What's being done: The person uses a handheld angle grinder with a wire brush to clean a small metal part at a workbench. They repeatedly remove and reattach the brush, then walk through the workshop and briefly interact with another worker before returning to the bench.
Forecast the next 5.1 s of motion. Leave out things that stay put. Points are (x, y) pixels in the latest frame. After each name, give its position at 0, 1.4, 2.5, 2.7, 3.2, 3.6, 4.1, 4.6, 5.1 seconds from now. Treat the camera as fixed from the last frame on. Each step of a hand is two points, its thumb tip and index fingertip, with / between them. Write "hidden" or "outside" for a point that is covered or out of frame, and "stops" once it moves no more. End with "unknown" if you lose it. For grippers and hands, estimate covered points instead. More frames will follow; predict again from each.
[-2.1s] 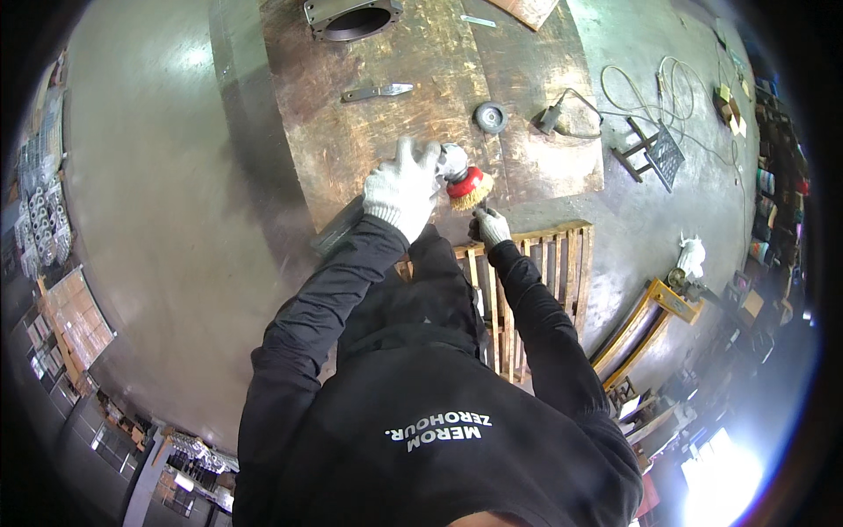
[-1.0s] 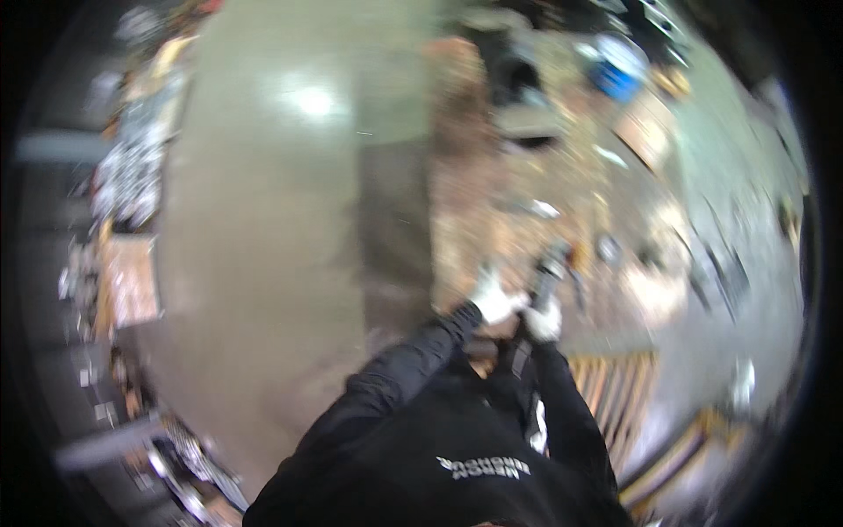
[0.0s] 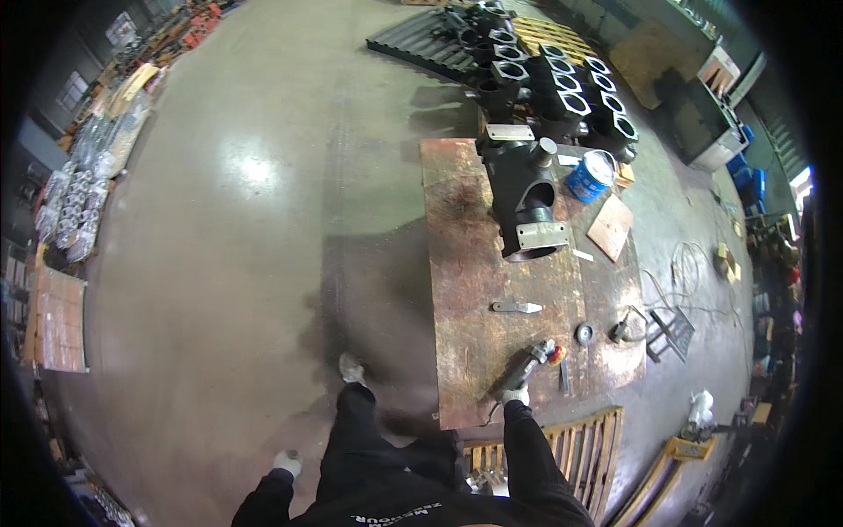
left hand: (300, 458)/(295, 455) outside outside outside outside outside outside outside outside
right hand: (505, 387)/(519, 383) (384, 108)/(389, 110) outside outside outside outside outside outside outside

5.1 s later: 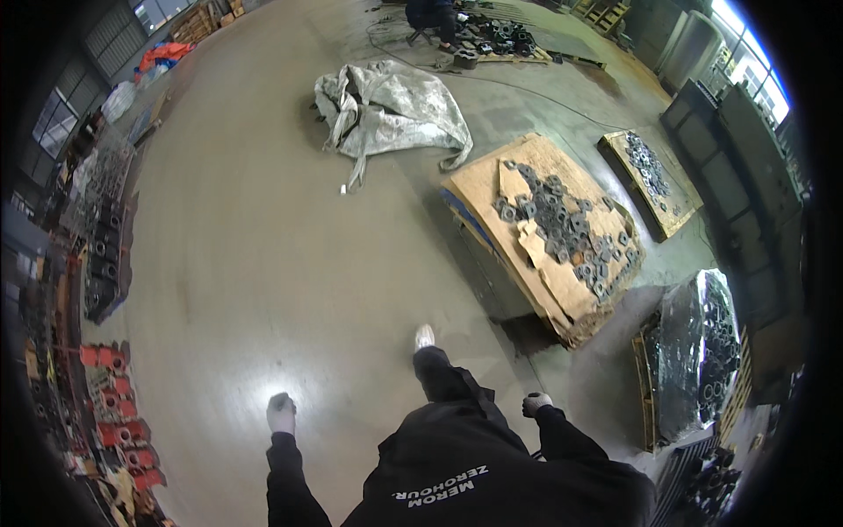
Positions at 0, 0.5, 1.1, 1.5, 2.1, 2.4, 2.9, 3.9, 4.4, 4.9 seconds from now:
left hand: (291, 402)/(290, 399) (322, 323)/(324, 325) (297, 152)/(297, 153) (351, 130)/(350, 133) (407, 70)/(406, 72) (418, 70)/(415, 74) (437, 59)/(435, 63) (464, 28)/(462, 31) stops
right hand: (521, 390)/(517, 391) (459, 212)/(463, 208) (459, 204)/(461, 208) (469, 123)/(474, 128) (511, 125)/(516, 130) (518, 91)/(524, 96) (483, 23)/(489, 25) (474, 23)/(476, 26) (515, 42)/(516, 44) (496, 33)/(496, 36)

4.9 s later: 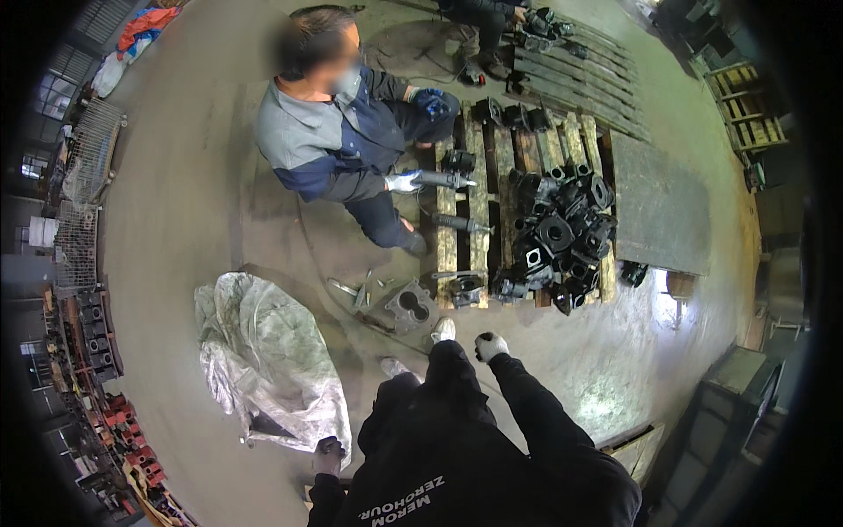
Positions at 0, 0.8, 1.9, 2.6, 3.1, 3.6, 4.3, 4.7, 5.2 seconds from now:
left hand: (336, 443)/(335, 439) (339, 433)/(337, 430) (341, 431)/(339, 428) (350, 435)/(349, 432) (360, 416)/(361, 417) (357, 417)/(358, 416) (355, 419)/(356, 418) (350, 426)/(351, 427) (335, 432)/(334, 433)
right hand: (476, 339)/(475, 342) (489, 338)/(485, 342) (494, 344)/(491, 347) (501, 342)/(499, 341) (497, 325)/(500, 315) (483, 314)/(484, 306) (458, 320)/(459, 318) (492, 343)/(494, 344) (485, 345)/(482, 346)

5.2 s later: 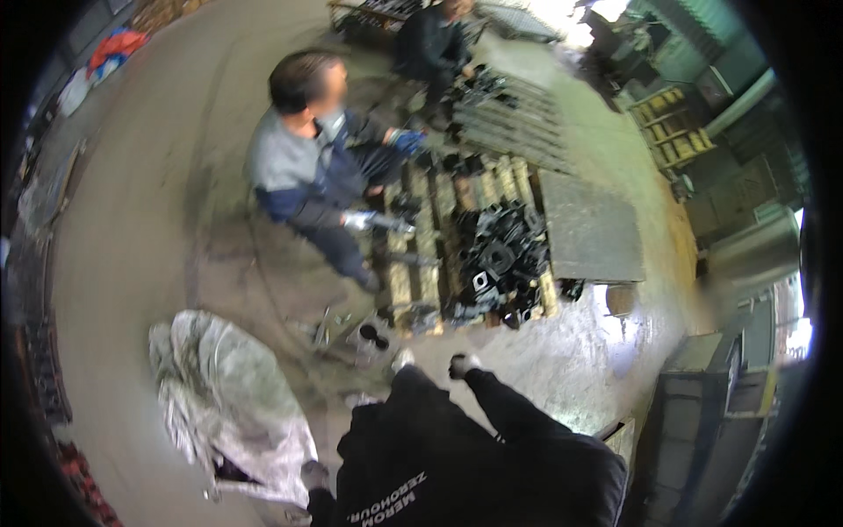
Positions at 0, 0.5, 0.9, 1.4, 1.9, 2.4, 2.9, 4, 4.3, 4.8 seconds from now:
left hand: (316, 462)/(316, 462) (306, 462)/(306, 461) (248, 439)/(248, 437) (211, 415)/(210, 414) (177, 343)/(178, 345) (178, 254)/(179, 254) (175, 233)/(175, 235) stops
right hand: (449, 360)/(446, 362) (441, 337)/(437, 336) (415, 369)/(415, 365) (364, 354)/(363, 353) (327, 307)/(327, 309) (311, 310)/(308, 308) (281, 328)/(287, 326) (275, 314)/(279, 312) (275, 314)/(280, 312) (281, 315)/(286, 314)

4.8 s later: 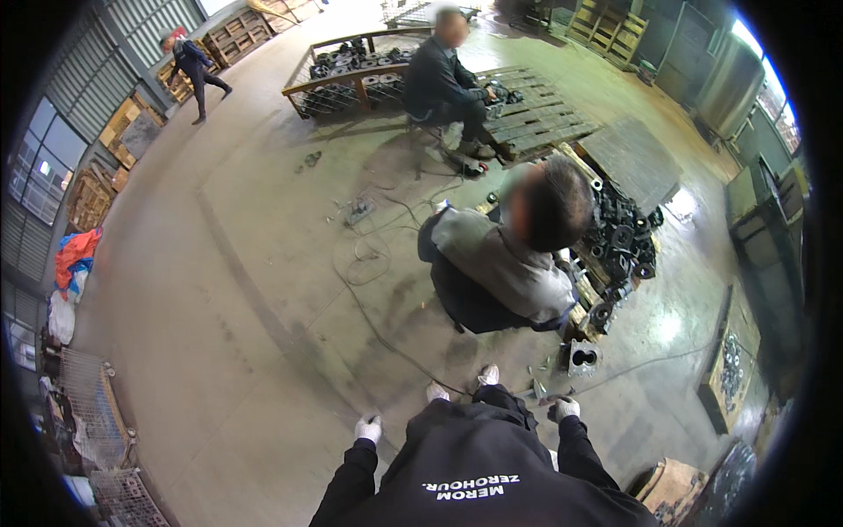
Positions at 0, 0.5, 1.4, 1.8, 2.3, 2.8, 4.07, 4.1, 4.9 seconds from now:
left hand: (378, 417)/(378, 416) (386, 435)/(384, 436) (278, 384)/(280, 386) (237, 325)/(239, 327) (222, 255)/(224, 258) (241, 181)/(243, 182) (246, 217)/(250, 216) (245, 218)/(250, 217) (255, 213)/(259, 211)
right hand: (555, 398)/(555, 395) (506, 344)/(501, 341) (407, 284)/(408, 283) (384, 278)/(385, 279) (291, 183)/(296, 183) (298, 295)/(306, 299) (322, 342)/(327, 344) (322, 342)/(327, 343) (331, 301)/(337, 304)

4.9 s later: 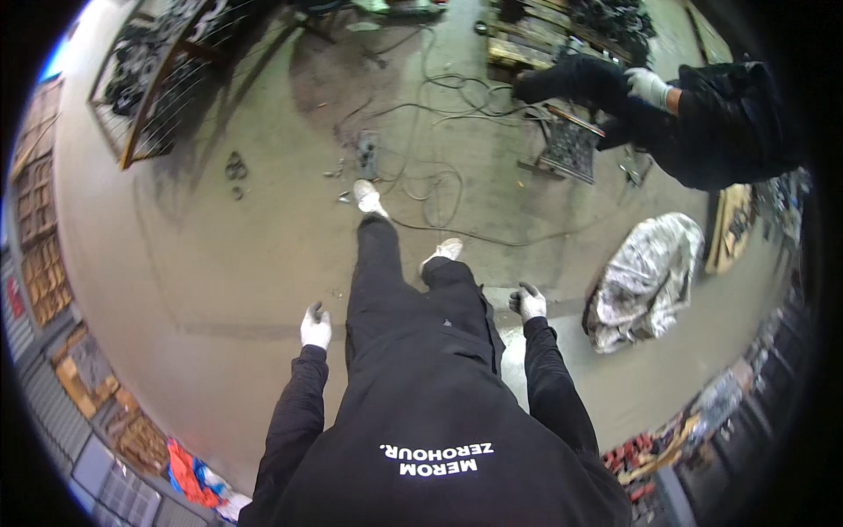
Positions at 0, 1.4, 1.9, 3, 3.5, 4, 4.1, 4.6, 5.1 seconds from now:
black power cable: (429, 187) (403, 200) (429, 205) (444, 244) (451, 221) (439, 232) (432, 235) (403, 250) (418, 277)
grey power strip: (366, 154) (366, 154) (378, 156) (397, 163) stops
left hand: (325, 312)/(319, 303) (389, 214)/(389, 214) (373, 223)/(374, 220) (338, 273)/(336, 264) (300, 268)/(299, 261) (310, 362)/(307, 354) (320, 380)/(317, 373) (292, 383)/(290, 377) (250, 352)/(249, 345)
right hand: (520, 288)/(519, 282) (401, 208)/(406, 197) (427, 209)/(432, 205) (445, 287)/(453, 280) (473, 307)/(476, 302) (458, 260)/(456, 254) (459, 260)/(456, 254) (401, 293)/(405, 285) (413, 326)/(413, 316)

